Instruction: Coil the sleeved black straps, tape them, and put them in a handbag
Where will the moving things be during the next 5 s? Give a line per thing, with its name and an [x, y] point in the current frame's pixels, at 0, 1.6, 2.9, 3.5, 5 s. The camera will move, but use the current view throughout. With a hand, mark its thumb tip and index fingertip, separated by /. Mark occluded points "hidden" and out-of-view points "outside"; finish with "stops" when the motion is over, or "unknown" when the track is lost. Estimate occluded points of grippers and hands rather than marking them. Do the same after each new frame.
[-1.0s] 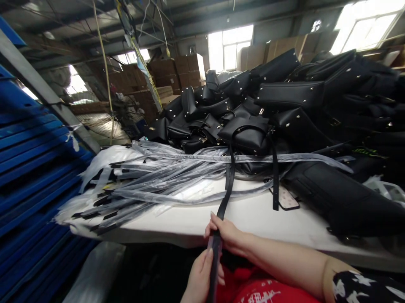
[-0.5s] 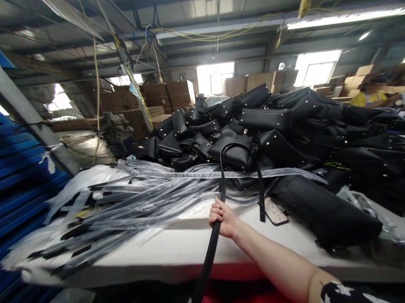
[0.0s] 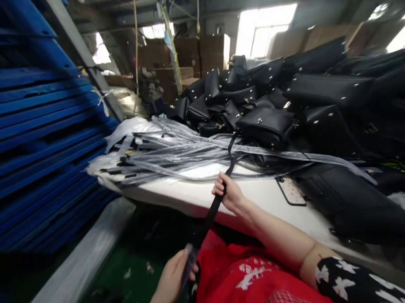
black strap with clear plastic sleeve: [218, 200] [224, 190] [214, 178] [221, 163] hidden
left hand: [191, 249]/[196, 261] [201, 226]/[204, 240] [203, 188]/[203, 203] [214, 172]/[213, 184] unknown
right hand: [218, 175]/[221, 188] [229, 162]/[231, 172] [224, 146]/[228, 155] [235, 121]/[231, 141] unknown

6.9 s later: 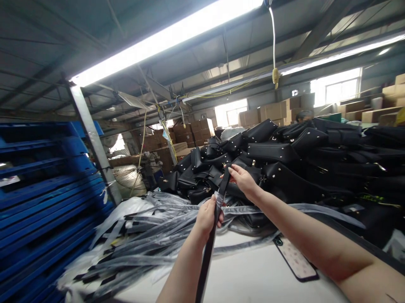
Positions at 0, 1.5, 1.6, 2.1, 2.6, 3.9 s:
black strap with clear plastic sleeve: [216, 215] [206, 264] [205, 270] [192, 263] [186, 262] [175, 271]
left hand: [216, 194]/[223, 206] [212, 206]/[207, 212] [208, 207]/[204, 213] [191, 219]/[187, 227] outside [191, 225]/[199, 234]
right hand: [227, 169]/[224, 168] [200, 251]/[202, 260] [200, 248]/[202, 258] [189, 260]/[190, 263] [196, 206]/[196, 212] [248, 206]/[246, 195]

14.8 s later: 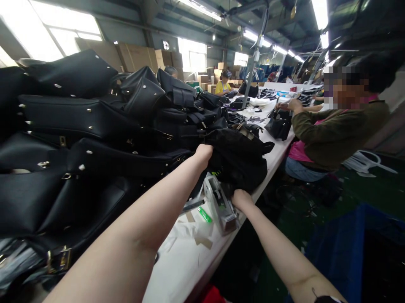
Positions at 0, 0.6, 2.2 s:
black leather handbag: [239, 160] [236, 163] [248, 171]
left hand: [213, 144]/[212, 147] [211, 146]/[212, 149] [231, 169]/[226, 170]
right hand: [234, 197]/[234, 199] [221, 187]/[217, 188] [290, 160]/[283, 160]

